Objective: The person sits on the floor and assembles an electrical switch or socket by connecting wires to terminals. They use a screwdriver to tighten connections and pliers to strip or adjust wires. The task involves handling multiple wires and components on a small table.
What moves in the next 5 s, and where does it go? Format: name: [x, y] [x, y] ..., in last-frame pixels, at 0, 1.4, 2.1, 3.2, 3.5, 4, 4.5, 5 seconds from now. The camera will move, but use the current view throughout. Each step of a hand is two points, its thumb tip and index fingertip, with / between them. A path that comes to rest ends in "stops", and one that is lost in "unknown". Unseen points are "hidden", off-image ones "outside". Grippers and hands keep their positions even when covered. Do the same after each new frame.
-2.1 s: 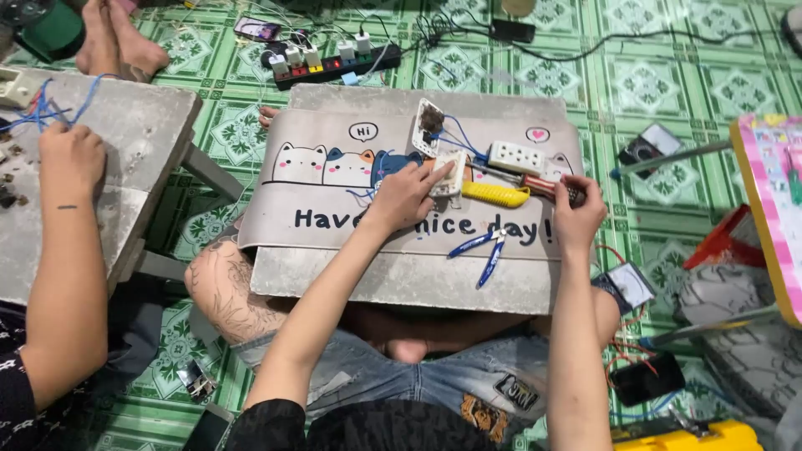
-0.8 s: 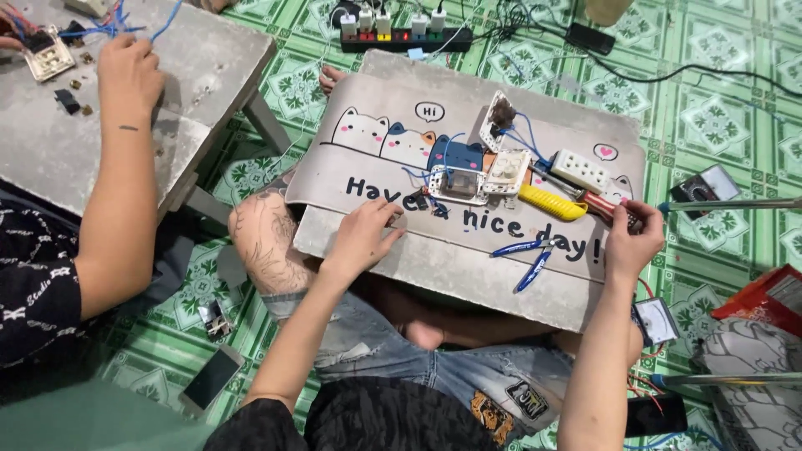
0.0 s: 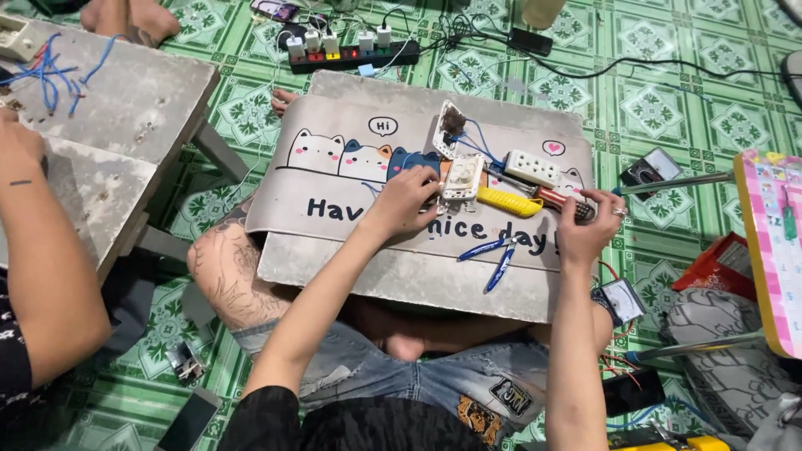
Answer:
white socket faceplate: [434, 204] [435, 219] [433, 224] [424, 220] [425, 216] [423, 209] [439, 213] [434, 213]
dark socket module with blue wires: hidden [426, 212] [426, 216] [418, 206] [418, 186] [399, 172] stops
left hand: [436, 207]/[437, 195] [435, 232]/[429, 199] [437, 235]/[435, 204] [433, 216]/[431, 194] [430, 200]/[427, 173] [412, 174]/[403, 156] stops
right hand: [569, 198]/[584, 193] [441, 218]/[443, 216] [442, 222]/[444, 222] [438, 231]/[441, 228] [434, 237]/[438, 226] [447, 214]/[448, 213] [465, 200]/[466, 195] [461, 209]/[466, 195]

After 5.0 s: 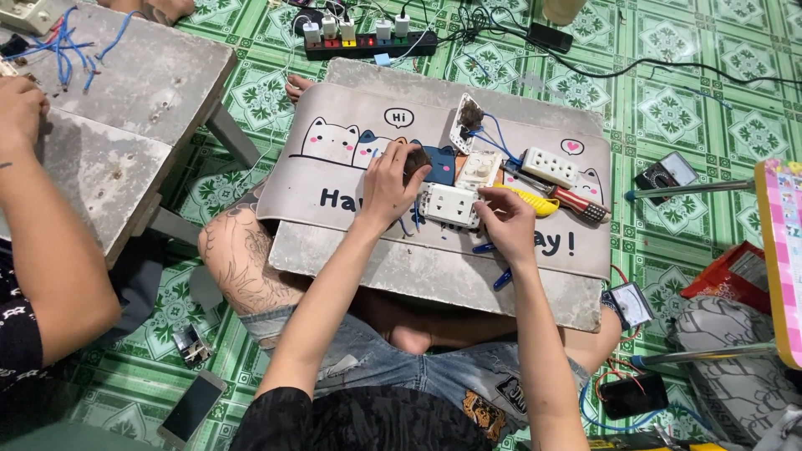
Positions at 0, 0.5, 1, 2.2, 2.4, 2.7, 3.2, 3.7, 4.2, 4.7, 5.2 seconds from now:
white socket faceplate: [450, 205] [449, 203] [451, 209] [447, 205] [440, 200] [435, 199] [435, 205] [435, 205] [434, 202] [433, 203] [439, 205]
dark socket module with blue wires: [416, 162] [428, 178] [437, 196] stops
left hand: [430, 167]/[418, 149] [446, 188]/[443, 165] [451, 210]/[451, 184] [449, 220]/[450, 177] [446, 216]/[448, 171] [433, 214]/[436, 152] [434, 197]/[436, 189] [429, 191]/[432, 188] [426, 211]/[436, 172] [428, 222]/[438, 169] [436, 224]/[440, 167]
right hand: [475, 204]/[481, 189] [466, 218]/[457, 209] [460, 227]/[469, 209] [457, 226]/[473, 215] [457, 225]/[473, 214] [454, 218]/[465, 219] [452, 214]/[451, 207] [451, 217]/[443, 206] [451, 218]/[443, 204] [450, 220]/[443, 205] [445, 222]/[450, 201]

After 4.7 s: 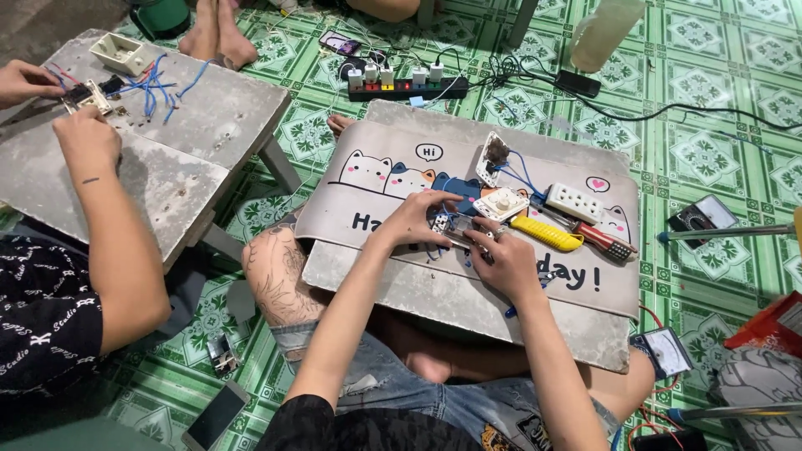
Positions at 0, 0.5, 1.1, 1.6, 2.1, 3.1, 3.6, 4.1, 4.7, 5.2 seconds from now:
white socket faceplate: [457, 231] [462, 233] [465, 238] [477, 233] [482, 232] [466, 226] [468, 226] [468, 223] [447, 209] [447, 202]
dark socket module with blue wires: [461, 227] [464, 227] [469, 232] [479, 230] [483, 230] [461, 223] [463, 222] [463, 223] hidden hidden
left hand: [451, 248]/[463, 199] [459, 250]/[464, 197] [460, 251]/[469, 203] [461, 246]/[457, 167] [462, 242]/[469, 207] [448, 212]/[442, 211] [452, 214]/[449, 211] stops
right hand: [472, 248]/[466, 233] [468, 249]/[473, 229] [464, 253]/[474, 236] [469, 250]/[483, 238] [473, 246]/[489, 238] outside outside [607, 231]/[646, 187] [382, 116]/[388, 41] [360, 103]/[359, 23]

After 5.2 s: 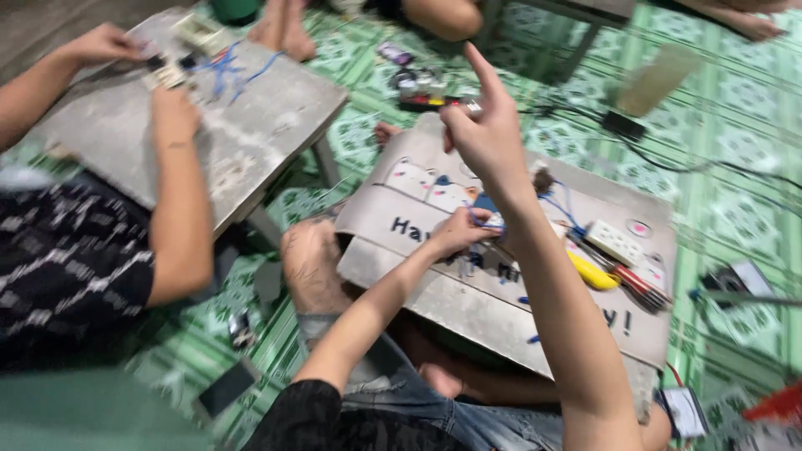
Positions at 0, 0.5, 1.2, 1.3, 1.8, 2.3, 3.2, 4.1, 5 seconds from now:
white socket faceplate: [495, 223] [520, 242] [513, 243] [514, 244] [501, 231] [505, 244] [501, 243] [478, 192] [472, 192]
dark socket module with blue wires: hidden [517, 243] [510, 243] [511, 244] [507, 242] [504, 244] [503, 246] [470, 189] [465, 187]
left hand: [501, 232]/[495, 231] [500, 229]/[494, 217] [502, 235]/[499, 227] [501, 235]/[498, 228] [498, 234]/[499, 228] [495, 235]/[501, 224] [496, 223]/[501, 224] [466, 189]/[470, 185] [459, 183]/[463, 177]
right hand: [451, 116]/[463, 43] [257, 305]/[208, 265] [312, 313]/[272, 266] [332, 315]/[304, 282] [454, 139]/[475, 83] outside [505, 245]/[521, 223] [526, 264]/[530, 254] [480, 289]/[480, 283]

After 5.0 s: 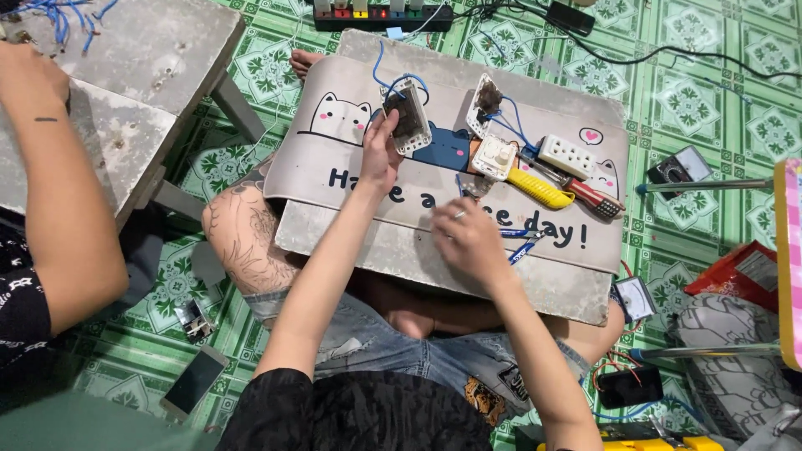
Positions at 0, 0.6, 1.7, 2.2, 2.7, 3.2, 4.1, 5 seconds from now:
white socket faceplate: [411, 120] [420, 126] [439, 160] [445, 181] [448, 189] [445, 190] [437, 196] [437, 196]
dark socket module with blue wires: [402, 116] [413, 125] [445, 162] [449, 183] [454, 186] [461, 186] [451, 160] [415, 139]
left hand: [394, 112]/[398, 105] [410, 122]/[412, 112] [455, 176]/[458, 166] [463, 209]/[475, 157] [472, 204]/[479, 171] [472, 202]/[479, 169] [465, 183]/[470, 150] [414, 127]/[417, 128]
right hand: [434, 229]/[433, 223] [440, 213]/[438, 212] [504, 186]/[502, 180] [474, 191]/[482, 187] [488, 186]/[494, 182] [483, 187]/[496, 191] [502, 186]/[515, 170] [569, 192]/[577, 184]

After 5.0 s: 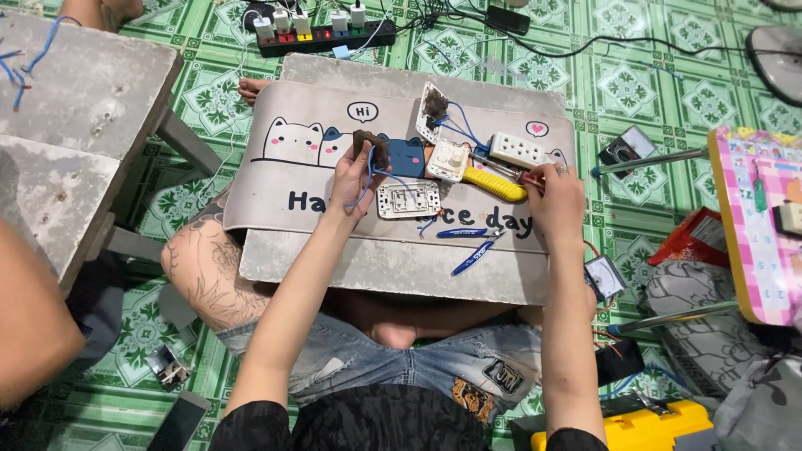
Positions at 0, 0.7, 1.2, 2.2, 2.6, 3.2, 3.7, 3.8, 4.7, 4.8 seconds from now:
red-handled screwdriver: [530, 180] [524, 224] [493, 240] [439, 247] [439, 250] [439, 251] [451, 219] [449, 215] [458, 201] [461, 203]
left hand: [368, 141]/[371, 142] [374, 139]/[377, 141] [381, 142]/[384, 141] [390, 147]/[394, 136] [391, 148]/[394, 138] [393, 151]/[396, 141] [385, 145]/[382, 134] [383, 143]/[381, 133] [388, 147]/[382, 148] [394, 152]/[387, 153]
right hand: [528, 184]/[534, 176] [519, 231]/[525, 214] [490, 257]/[487, 232] [439, 250]/[428, 217] [440, 252]/[429, 218] [438, 252]/[429, 220] [439, 224]/[440, 208] [439, 211]/[439, 206] [446, 194]/[450, 188] [449, 192]/[449, 188]

